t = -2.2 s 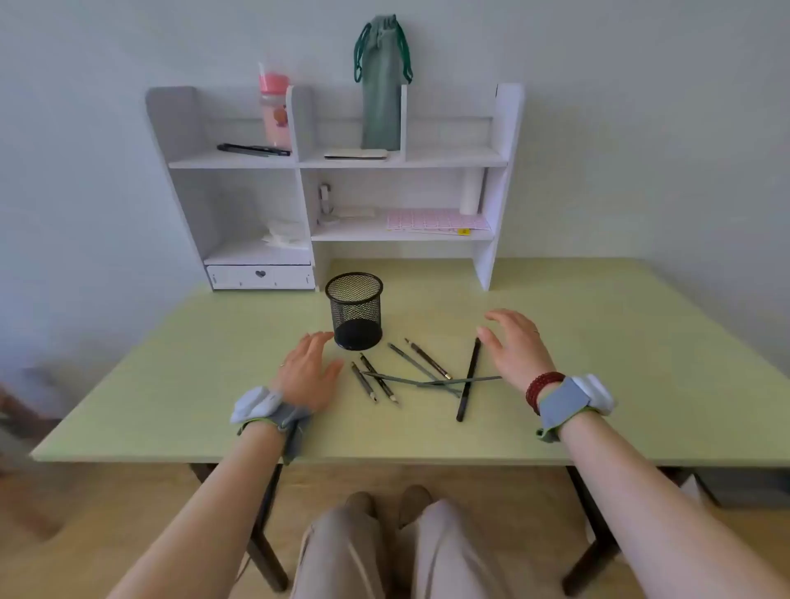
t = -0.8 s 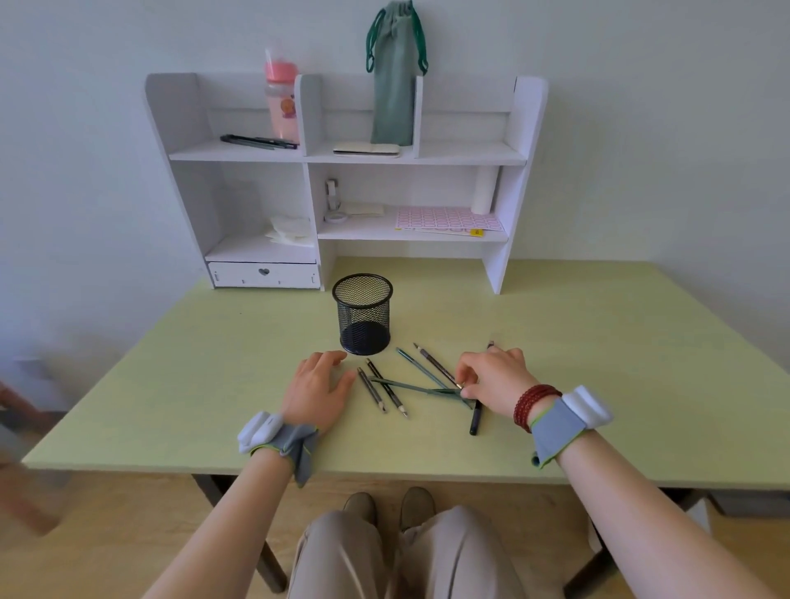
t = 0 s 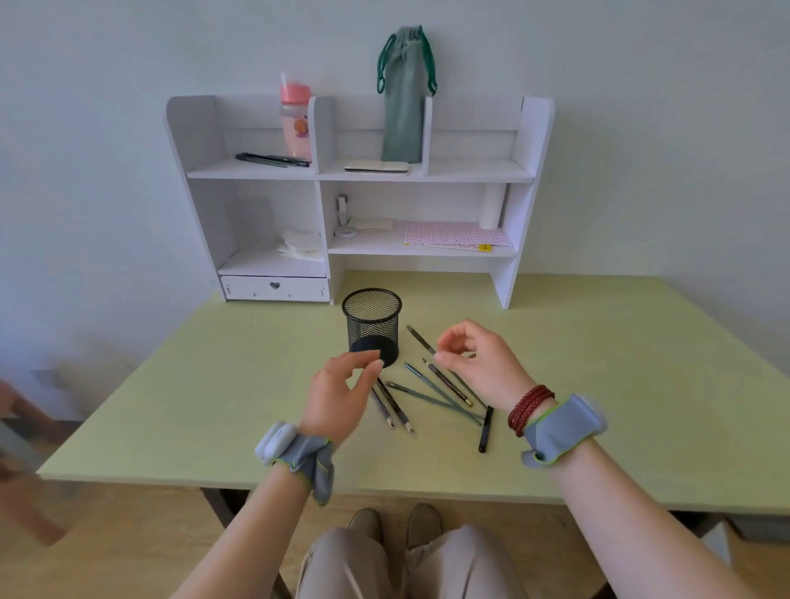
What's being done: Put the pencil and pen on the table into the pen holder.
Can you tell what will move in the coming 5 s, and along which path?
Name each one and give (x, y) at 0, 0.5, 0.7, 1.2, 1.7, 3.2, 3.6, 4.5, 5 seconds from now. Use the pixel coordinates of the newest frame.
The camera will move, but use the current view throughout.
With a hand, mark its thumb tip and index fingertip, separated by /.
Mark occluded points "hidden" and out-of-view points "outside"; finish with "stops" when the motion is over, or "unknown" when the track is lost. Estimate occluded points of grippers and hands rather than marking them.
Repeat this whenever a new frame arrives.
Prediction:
green pencil: (446, 366) (415, 365) (410, 363) (378, 356) (372, 360) (394, 355) (372, 270) (369, 306) (366, 315)
green pencil: (433, 400) (433, 400) (433, 400) (433, 400) (410, 391) (397, 351) (375, 267) (372, 305) (368, 314)
left hand: (378, 361)/(381, 352) (404, 328)/(411, 322) (401, 324)/(406, 329) (369, 316)/(371, 322) (361, 320)/(364, 325) (390, 317)/(394, 319) (366, 234)/(367, 233) (376, 268)/(376, 280) (369, 278)/(361, 284)
right hand: (434, 355)/(439, 346) (405, 350)/(412, 338) (401, 347)/(406, 338) (415, 390)/(418, 383) (412, 390)/(420, 387) (397, 326)/(394, 332) (459, 343)/(452, 352) (441, 363)/(434, 371) (441, 365)/(434, 373)

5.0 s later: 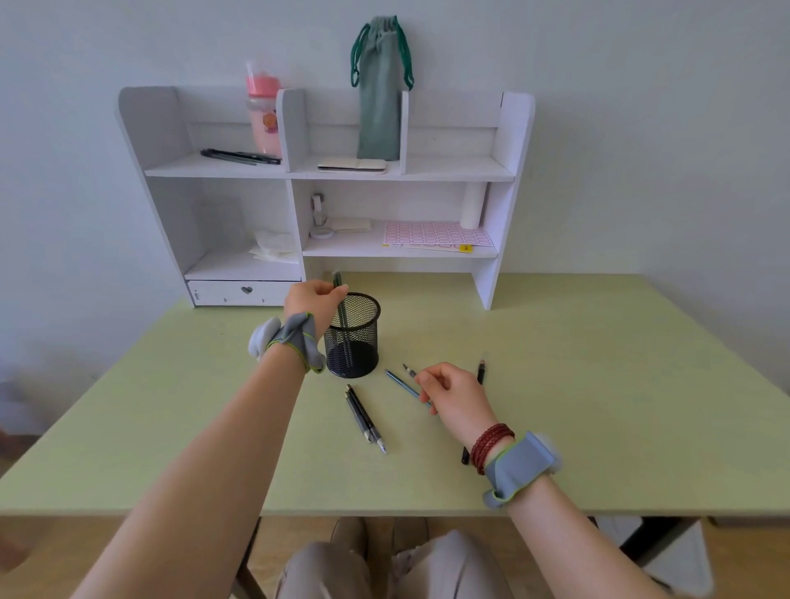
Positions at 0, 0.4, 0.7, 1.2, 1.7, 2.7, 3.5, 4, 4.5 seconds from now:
grey mechanical pencil: (359, 419) (359, 419) (359, 419) (359, 419) (359, 419) (350, 425) (352, 404) (307, 285) (324, 273)
black pen with silver tip: (367, 419) (367, 419) (367, 419) (367, 419) (367, 419) (367, 419) (380, 411) (389, 312) (366, 284)
left hand: (346, 282)/(338, 288) (343, 289)/(336, 296) (343, 294)/(339, 307) (345, 321)/(349, 309) (345, 389)/(360, 381) (304, 451)/(318, 439) (315, 442)/(327, 426) (321, 302)/(307, 278) (329, 278)/(322, 266)
right hand: (422, 373)/(415, 382) (415, 376)/(410, 386) (410, 377)/(404, 386) (398, 384)/(391, 392) (402, 396)/(395, 407) (395, 402)/(392, 405) (400, 420)/(398, 415) (429, 306)/(415, 305) (374, 245)/(378, 249)

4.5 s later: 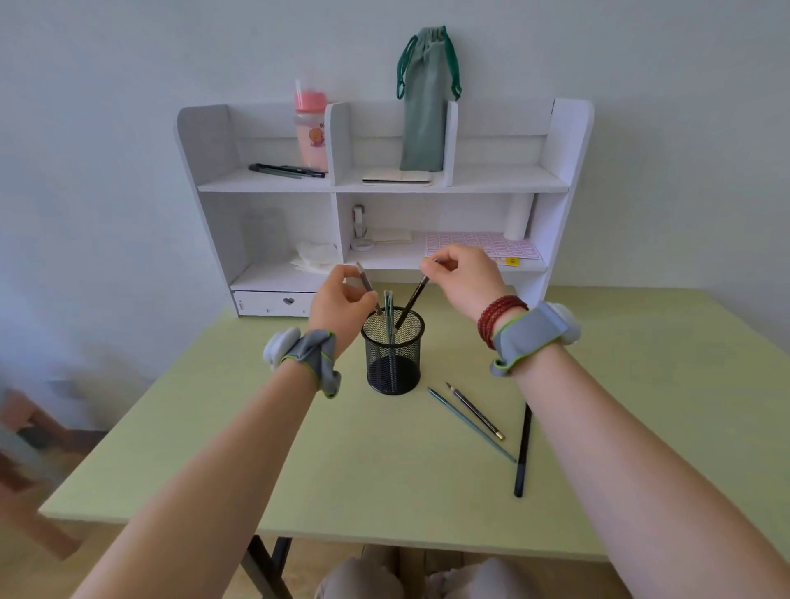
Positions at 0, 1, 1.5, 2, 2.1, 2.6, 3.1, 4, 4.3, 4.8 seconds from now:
grey mechanical pencil: (369, 288) (376, 341) hidden hidden hidden hidden hidden hidden hidden hidden
black pen with silver tip: (412, 300) (402, 344) (399, 350) (395, 357) (395, 357) hidden hidden hidden hidden hidden
black and gold pen: (475, 411) (475, 411) (475, 411) (475, 411) (475, 411) (473, 406) (481, 384) (397, 305) (411, 336) (415, 353)
left hand: (374, 293)/(368, 281) (394, 324)/(380, 342) unknown
right hand: (422, 261)/(425, 264) (390, 307)/(402, 320) unknown

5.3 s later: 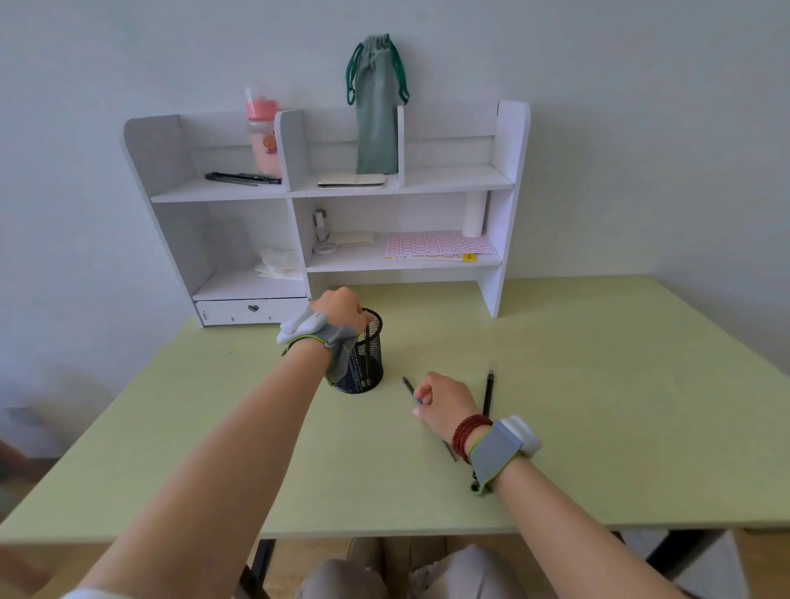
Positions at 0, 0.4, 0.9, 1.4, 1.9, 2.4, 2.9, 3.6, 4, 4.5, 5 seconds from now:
blue-green pencil: (430, 419) (427, 409) (421, 352) (396, 353) (334, 285) (333, 322) (339, 340) stops
long black brush pen: (486, 408) (486, 408) (486, 408) (486, 408) (486, 408) (486, 408) (486, 408) (477, 426) (476, 430) (379, 286) (332, 278)
left hand: (370, 317)/(356, 332) (359, 303)/(351, 319) (372, 318)/(372, 327) (381, 309)/(385, 324) (320, 248)/(322, 255) (320, 287)/(322, 296) (330, 308)/(328, 316) (331, 316)/(324, 323) (330, 321)/(323, 327) (331, 324)/(321, 320) (328, 323)/(329, 334)
right hand: (416, 405)/(418, 395) (423, 394)/(428, 386) (413, 335)/(414, 332) (384, 336)/(389, 333) (426, 333)/(425, 332) (446, 352)/(444, 351) (449, 361)/(445, 360) (478, 391)/(490, 379) (471, 391)/(483, 382) (388, 256)/(387, 246) (344, 256)/(345, 248)

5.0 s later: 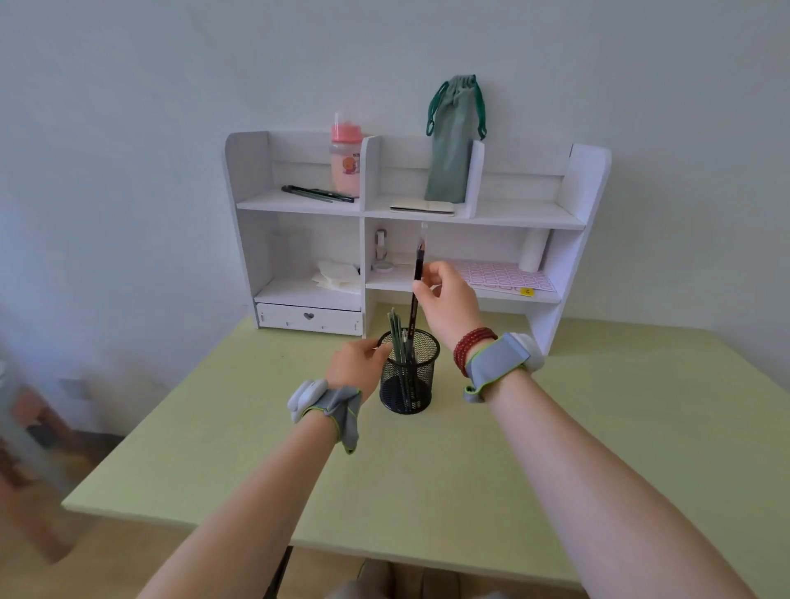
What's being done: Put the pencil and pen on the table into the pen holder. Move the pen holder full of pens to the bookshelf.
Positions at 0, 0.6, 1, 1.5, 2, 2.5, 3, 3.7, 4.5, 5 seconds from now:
black mesh pen holder: (407, 371) (407, 371) (407, 371) (407, 371) (408, 371) (420, 376) (484, 330) (545, 206) (534, 184) (529, 183)
long black brush pen: (415, 300) (399, 332) (392, 343) (386, 348) (388, 347) (396, 346) (455, 292) (522, 161) (514, 151) (512, 152)
left hand: (388, 340)/(386, 352) (389, 342)/(386, 346) (388, 342)/(387, 349) (389, 343)/(386, 350) (373, 363)/(386, 351) (401, 398)/(404, 357) (468, 349)/(466, 309) (533, 220)/(536, 178) (523, 202)/(522, 152) (516, 197)/(509, 163)
right hand: (416, 279)/(416, 271) (400, 324)/(397, 319) (393, 334)/(390, 329) (402, 340)/(390, 339) (431, 383)/(433, 337) (419, 392)/(425, 353) (486, 342)/(490, 309) (545, 213)/(544, 192) (536, 184)/(547, 167) (531, 196)/(546, 170)

